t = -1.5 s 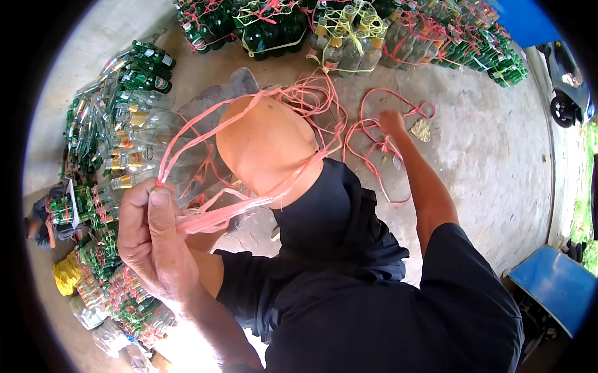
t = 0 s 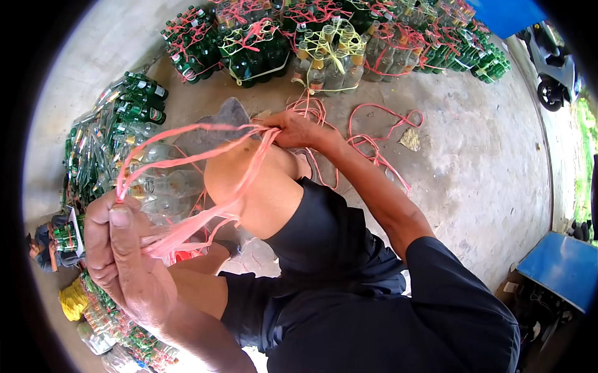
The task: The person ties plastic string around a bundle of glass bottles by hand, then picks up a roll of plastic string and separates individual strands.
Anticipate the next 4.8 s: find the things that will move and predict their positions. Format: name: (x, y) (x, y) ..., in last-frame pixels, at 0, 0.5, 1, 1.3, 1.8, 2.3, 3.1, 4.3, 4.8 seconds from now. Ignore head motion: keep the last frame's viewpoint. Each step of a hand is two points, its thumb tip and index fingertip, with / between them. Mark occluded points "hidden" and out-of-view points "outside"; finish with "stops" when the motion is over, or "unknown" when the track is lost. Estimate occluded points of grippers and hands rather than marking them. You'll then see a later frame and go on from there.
bunch of pink plastic string: (213, 173) (182, 189) (175, 214) (212, 229) (211, 229) (158, 244) (205, 220) (295, 89) (407, 146)
left hand: (111, 212)/(119, 190) (69, 307)/(63, 291) (76, 243)/(73, 214) (135, 175)/(157, 144) (163, 167)/(185, 155) (78, 290)/(74, 278) (172, 187)/(192, 177) unknown
right hand: (261, 139)/(261, 135) (352, 104)/(349, 99) (247, 157)/(260, 150) (191, 180)/(210, 174) (203, 169)/(225, 162) (349, 117)/(356, 134) (215, 181)/(230, 164) (450, 91)/(403, 82) (419, 115)/(386, 77)

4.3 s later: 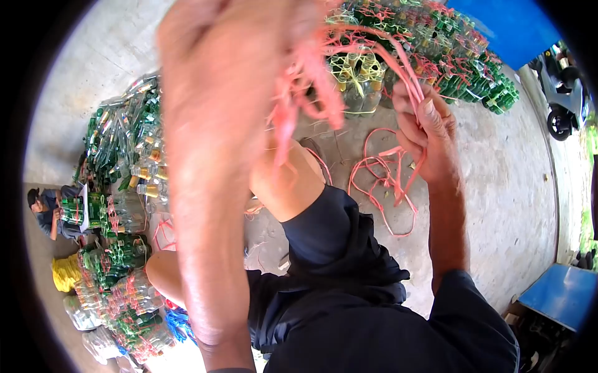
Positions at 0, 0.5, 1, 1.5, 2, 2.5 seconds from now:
bunch of pink plastic string: (332, 79) (402, 134) (390, 134) (394, 123) (434, 157) (442, 212)
left hand: outside (418, 64)/(416, 79) (373, 113)/(376, 112) (384, 139)/(384, 134) (355, 139)/(358, 132) (277, 140)/(282, 136)
right hand: (430, 93)/(401, 91) (409, 110)/(391, 89) (381, 121)/(371, 117) (396, 125)/(386, 128) (472, 154)/(466, 152) (457, 214)/(454, 215)

